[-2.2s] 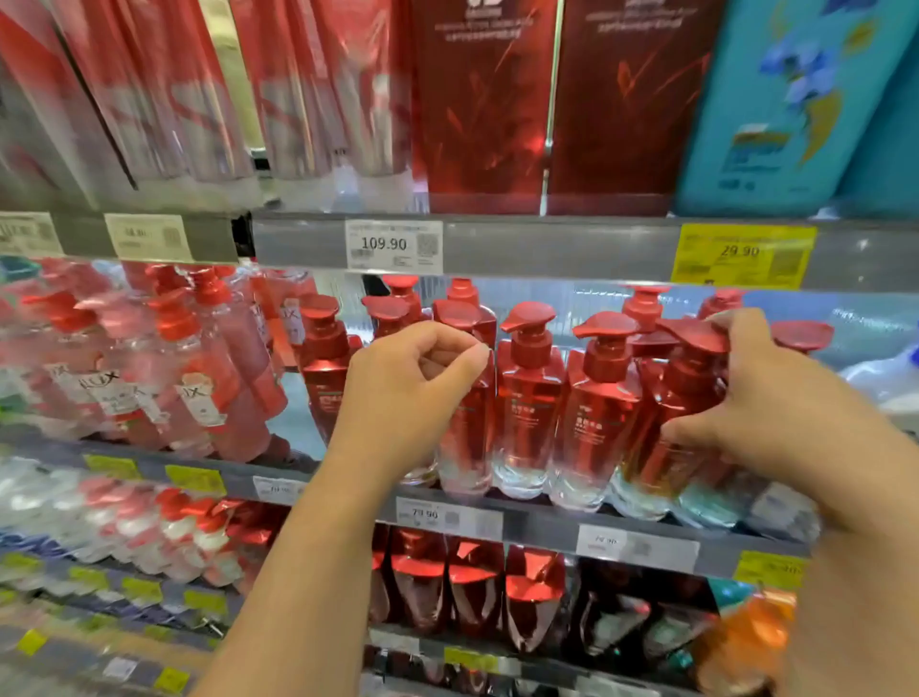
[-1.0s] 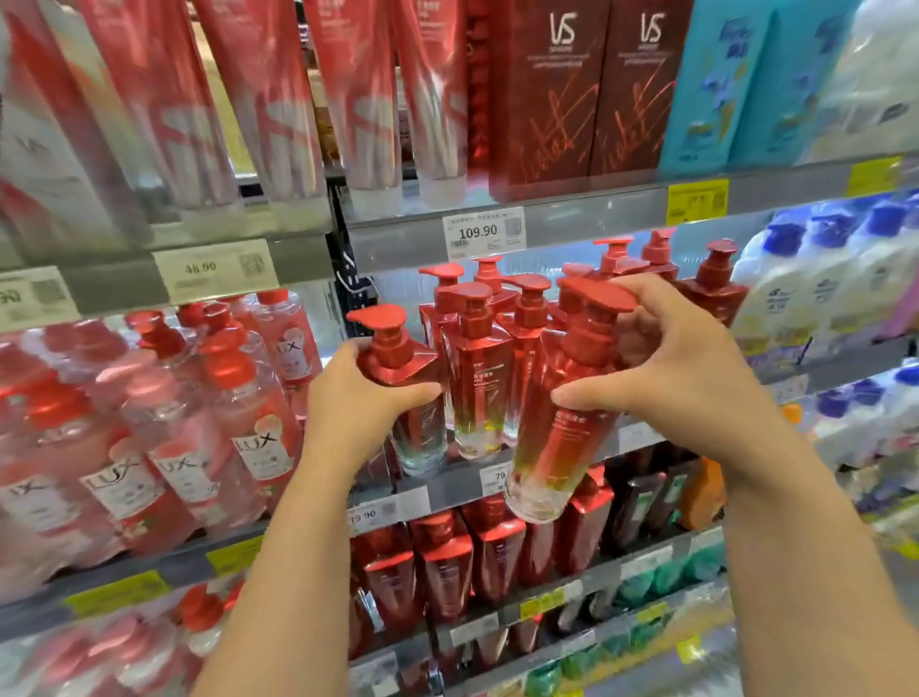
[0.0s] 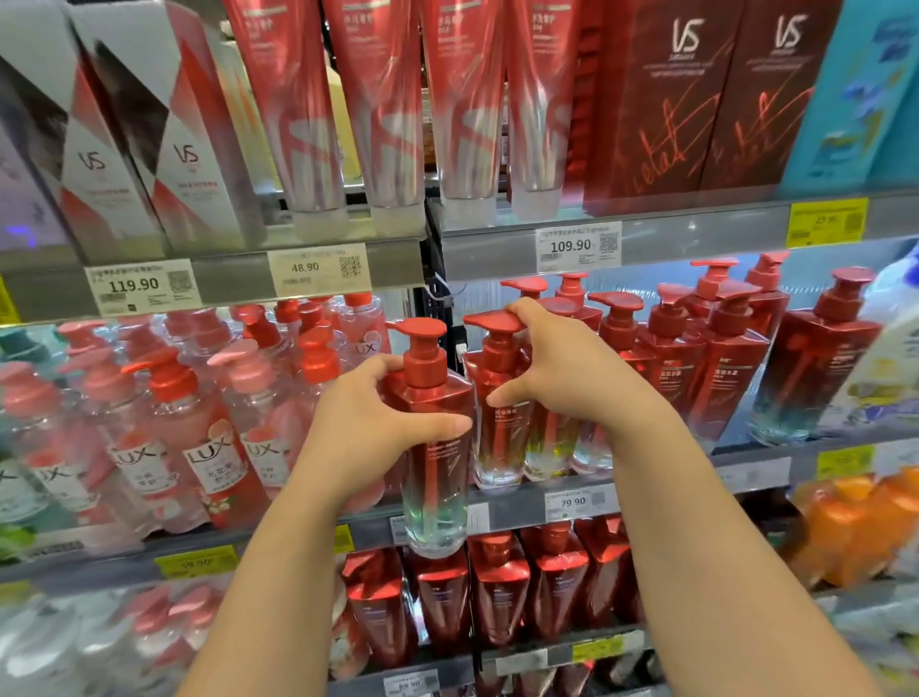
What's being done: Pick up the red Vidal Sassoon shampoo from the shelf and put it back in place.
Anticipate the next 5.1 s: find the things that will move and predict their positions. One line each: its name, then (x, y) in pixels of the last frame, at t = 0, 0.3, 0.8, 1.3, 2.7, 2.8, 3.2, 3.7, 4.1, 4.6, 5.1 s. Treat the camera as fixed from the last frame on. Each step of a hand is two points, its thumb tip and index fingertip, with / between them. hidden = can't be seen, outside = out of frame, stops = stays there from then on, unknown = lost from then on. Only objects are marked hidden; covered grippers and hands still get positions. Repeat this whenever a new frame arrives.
red Vidal Sassoon pump bottle with yellowish base: (500, 405) (508, 367) (495, 399) stops
red Vidal Sassoon pump bottle with greenish base: (431, 443) (484, 446) (706, 455) (896, 398) (801, 356) (800, 359) (805, 362) (821, 356) (824, 353) (829, 347) (849, 338)
left hand: (467, 433)/(429, 375) (522, 429)/(484, 368) (766, 460)/(698, 384) outside/(885, 313) (813, 327)/(795, 313) (819, 326)/(799, 314) (782, 316)/(782, 313) (817, 305)/(785, 309) (822, 306)/(785, 309) (826, 302)/(786, 307) (807, 281)/(769, 291)
right hand: (488, 402)/(500, 310) (528, 385)/(513, 287) (739, 364)/(717, 347) (885, 371)/(900, 302) (789, 292)/(792, 269) (786, 301)/(785, 276) (793, 295)/(796, 318) (852, 283)/(849, 299) (827, 299)/(832, 298) (813, 299)/(835, 321) (845, 249)/(829, 256)

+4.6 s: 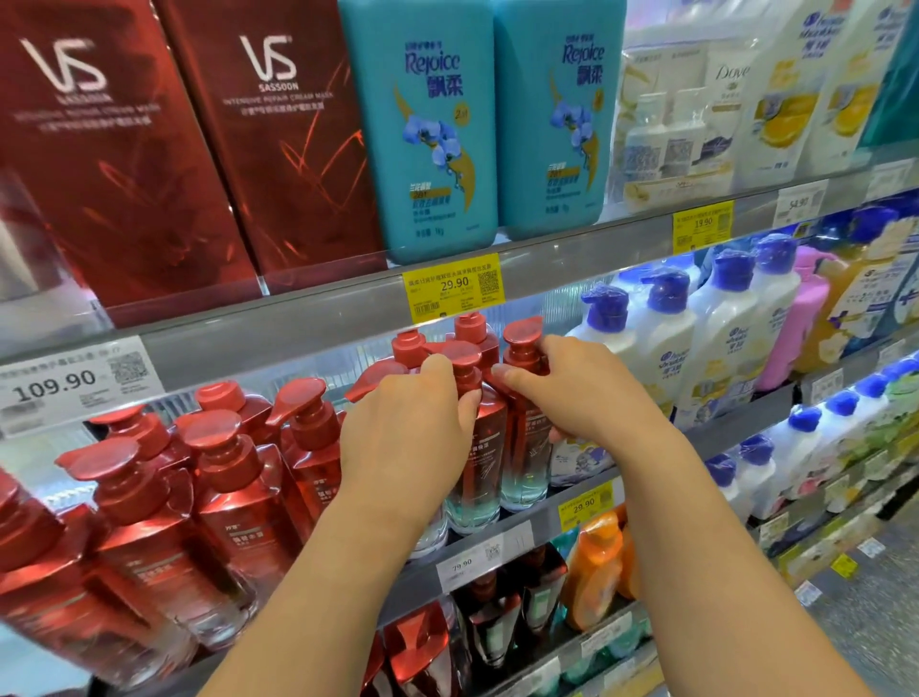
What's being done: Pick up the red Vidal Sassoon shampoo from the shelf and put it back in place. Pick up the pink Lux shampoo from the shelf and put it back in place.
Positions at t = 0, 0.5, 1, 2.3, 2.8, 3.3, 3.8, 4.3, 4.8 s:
red Vidal Sassoon pump bottle with greenish base: (478, 443) (455, 458) hidden hidden hidden hidden hidden hidden hidden
left hand: (482, 379)/(442, 391) (407, 384)/(366, 404) outside outside outside outside outside outside outside
right hand: (491, 364)/(527, 379) (397, 362)/(411, 357) outside outside outside outside outside outside outside

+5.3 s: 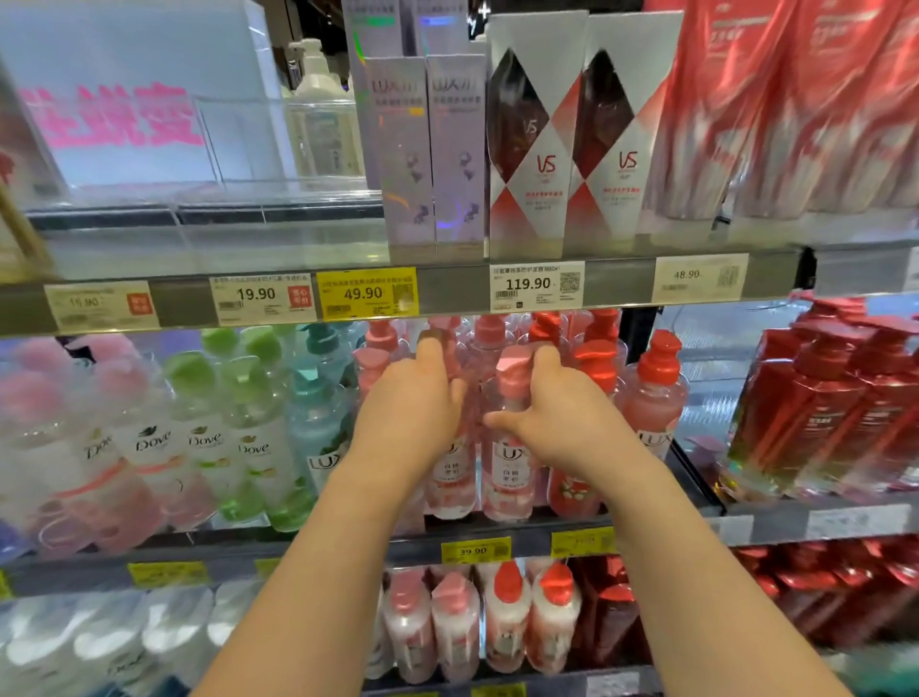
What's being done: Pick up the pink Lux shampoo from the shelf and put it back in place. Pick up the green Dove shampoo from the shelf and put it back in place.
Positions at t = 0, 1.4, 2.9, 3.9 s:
green Dove pump bottle: (211, 443) (211, 443) (204, 446) (197, 466)
left hand: (460, 372)/(437, 365) (522, 358)/(499, 337) (162, 401)/(159, 365) (180, 388)/(167, 405)
right hand: (484, 410)/(527, 372) (609, 353)/(637, 358) (203, 412)/(243, 348) (216, 381)/(220, 355)

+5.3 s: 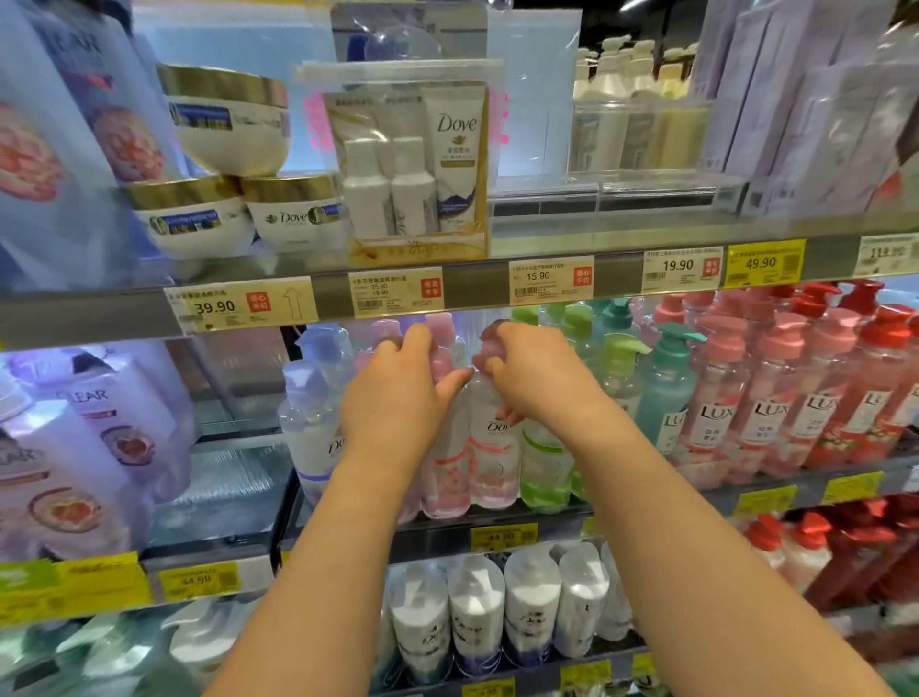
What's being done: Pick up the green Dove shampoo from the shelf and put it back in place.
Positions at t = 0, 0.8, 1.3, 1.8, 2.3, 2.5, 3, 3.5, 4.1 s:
pink Dove pump bottle: (445, 446) (444, 446) (447, 437) (445, 440) (445, 442) (445, 440) (439, 436) (431, 461) (431, 461)
left hand: (466, 366)/(427, 347) (461, 367)/(455, 338) (463, 364)/(448, 344) (465, 360)/(444, 343) (455, 367)/(461, 341) (446, 365)/(462, 340) (470, 363)/(433, 332) (369, 339)/(360, 332) (342, 415)/(301, 383)
right hand: (490, 354)/(483, 340) (482, 378)/(490, 328) (487, 353)/(488, 333) (496, 362)/(489, 342) (496, 372)/(487, 336) (498, 379)/(488, 328) (494, 385)/(488, 328) (487, 372)/(478, 325) (349, 364)/(363, 339)

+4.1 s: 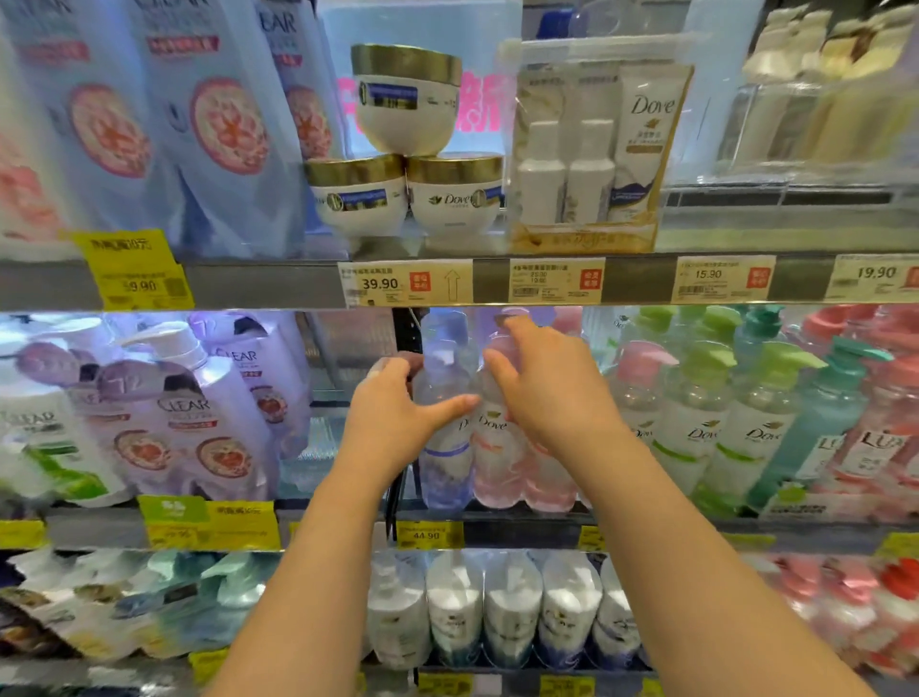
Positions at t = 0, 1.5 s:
left hand: (479, 399)/(432, 363) (424, 376)/(426, 355)

